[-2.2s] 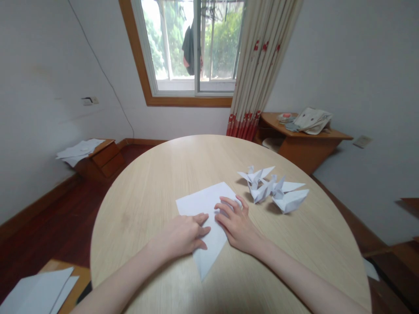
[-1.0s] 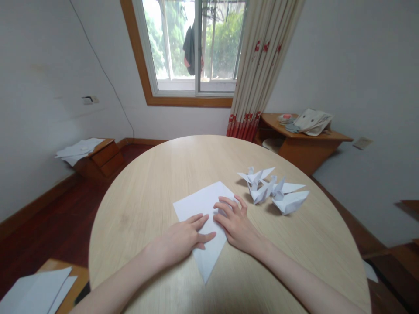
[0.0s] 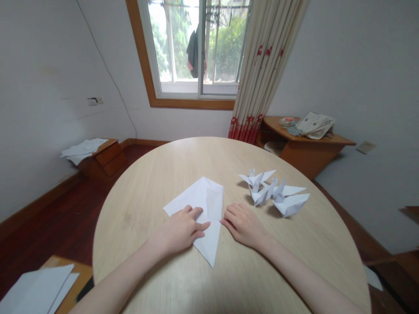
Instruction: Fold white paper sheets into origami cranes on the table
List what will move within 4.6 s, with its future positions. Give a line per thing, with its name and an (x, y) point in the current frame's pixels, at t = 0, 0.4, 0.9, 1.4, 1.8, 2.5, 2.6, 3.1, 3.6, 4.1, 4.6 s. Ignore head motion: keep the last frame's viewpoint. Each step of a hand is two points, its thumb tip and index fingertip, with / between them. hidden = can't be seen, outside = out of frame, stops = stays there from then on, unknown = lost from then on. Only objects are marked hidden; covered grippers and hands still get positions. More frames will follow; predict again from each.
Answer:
left hand: (205, 233)/(210, 227) (204, 241)/(211, 227) (202, 241)/(211, 227) (200, 242)/(211, 227) (199, 242)/(211, 227) (198, 242)/(211, 227) (198, 241)/(211, 227) (198, 240)/(212, 227) (201, 231)/(208, 227) (198, 219)/(203, 217) (199, 220)/(209, 220)
right hand: (222, 217)/(227, 223) (221, 219)/(226, 226) (220, 228)/(223, 234) (219, 239)/(224, 247) (217, 248)/(224, 256) (217, 267)/(224, 271) (218, 269)/(224, 273) (211, 252)/(218, 260) (217, 223)/(208, 213) (217, 223)/(209, 215) (228, 212)/(223, 214)

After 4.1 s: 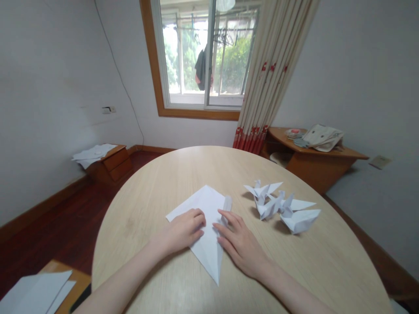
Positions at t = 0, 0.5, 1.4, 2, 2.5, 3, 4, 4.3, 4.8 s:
white paper sheet being folded: (205, 226) (207, 224) (206, 222) (205, 221) (200, 224) (198, 223) (195, 232) (194, 237) (194, 236)
left hand: (201, 230)/(206, 228) (202, 231)/(212, 232) (201, 236)/(208, 229) (201, 239)/(208, 229) (203, 274)/(207, 230) (191, 267)/(209, 232) (190, 246)/(198, 246) (194, 248)/(208, 241) (206, 246)/(208, 242)
right hand: (221, 235)/(212, 227) (233, 225)/(227, 226) (226, 234)/(217, 224) (219, 249)/(212, 236) (215, 276)/(210, 233) (216, 271)/(212, 230) (222, 242)/(218, 243) (225, 238)/(225, 244) (223, 237)/(221, 242)

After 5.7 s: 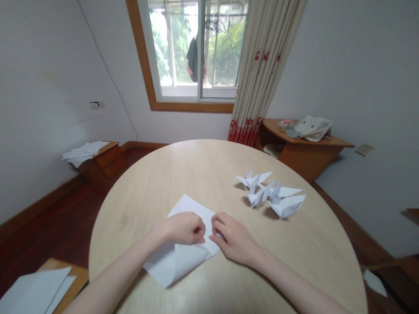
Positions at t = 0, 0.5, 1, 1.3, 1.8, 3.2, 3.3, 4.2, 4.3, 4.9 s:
right hand: (212, 235)/(214, 236) (212, 235)/(214, 237) (212, 233)/(213, 236) (212, 231)/(213, 232) (212, 230)/(213, 227) (221, 244)/(232, 255) (223, 241)/(234, 252) (230, 223)/(240, 234) (231, 221)/(242, 232) (234, 215)/(243, 226)

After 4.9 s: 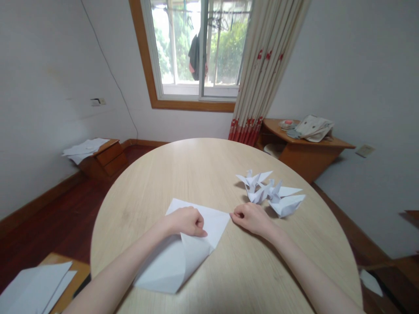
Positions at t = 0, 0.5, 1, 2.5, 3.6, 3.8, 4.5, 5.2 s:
white paper sheet being folded: (183, 243) (182, 243) (182, 243) (189, 216) (199, 216) stops
left hand: (203, 235)/(194, 233) (203, 234)/(194, 233) (203, 235)/(194, 234) (200, 226)/(204, 208) (199, 237)/(203, 202) (195, 231)/(201, 200) (192, 230)/(203, 231) (207, 240)/(198, 242)
right hand: (233, 213)/(243, 224) (234, 214)/(239, 225) (223, 219)/(229, 229) (218, 224)/(221, 226) (222, 236)/(211, 231) (223, 243)/(209, 231) (221, 238)/(210, 235) (222, 216)/(228, 228)

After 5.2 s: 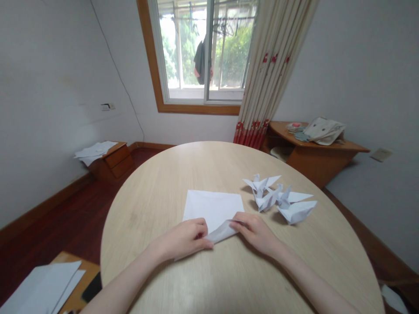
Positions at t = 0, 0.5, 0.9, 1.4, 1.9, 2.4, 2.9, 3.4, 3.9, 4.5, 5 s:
white paper sheet being folded: (209, 219) (210, 219) (207, 220) (208, 221) (207, 222) (206, 226) (203, 226) stops
left hand: (215, 245)/(205, 246) (212, 235)/(205, 244) (213, 233)/(207, 244) (211, 235)/(205, 238) (206, 232)/(204, 231) (209, 237)/(203, 226) (211, 239)/(214, 223) (210, 241)/(218, 224) (210, 242)/(217, 229) (211, 242)/(217, 233) (212, 239)/(216, 234)
right hand: (229, 221)/(236, 234) (231, 216)/(238, 223) (232, 215)/(231, 207) (224, 227)/(212, 217) (220, 234)/(212, 216) (222, 228)/(212, 215) (224, 221)/(220, 201) (223, 224)/(224, 200) (221, 227)/(222, 201) (225, 224)/(223, 202) (228, 226)/(233, 233)

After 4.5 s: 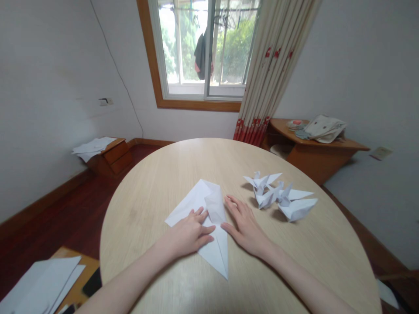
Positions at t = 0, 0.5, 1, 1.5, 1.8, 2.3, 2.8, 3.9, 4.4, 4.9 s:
white paper sheet being folded: (202, 222) (202, 221) (202, 221) (202, 221) (202, 222) (202, 222) (202, 222) (205, 221) (209, 216) (209, 214)
left hand: (211, 239)/(216, 230) (212, 236)/(216, 231) (212, 236)/(216, 232) (211, 234)/(215, 232) (210, 234)/(215, 232) (210, 235)/(214, 231) (210, 235)/(214, 232) (208, 234)/(214, 231) (207, 230)/(212, 222) (210, 250)/(212, 214)
right hand: (224, 221)/(223, 199) (228, 223)/(233, 229) (228, 230)/(232, 238) (230, 242)/(232, 250) (230, 253)/(235, 260) (234, 269)/(238, 271) (235, 278)/(239, 278) (224, 229)/(216, 224) (228, 220)/(219, 210) (234, 214)/(226, 209)

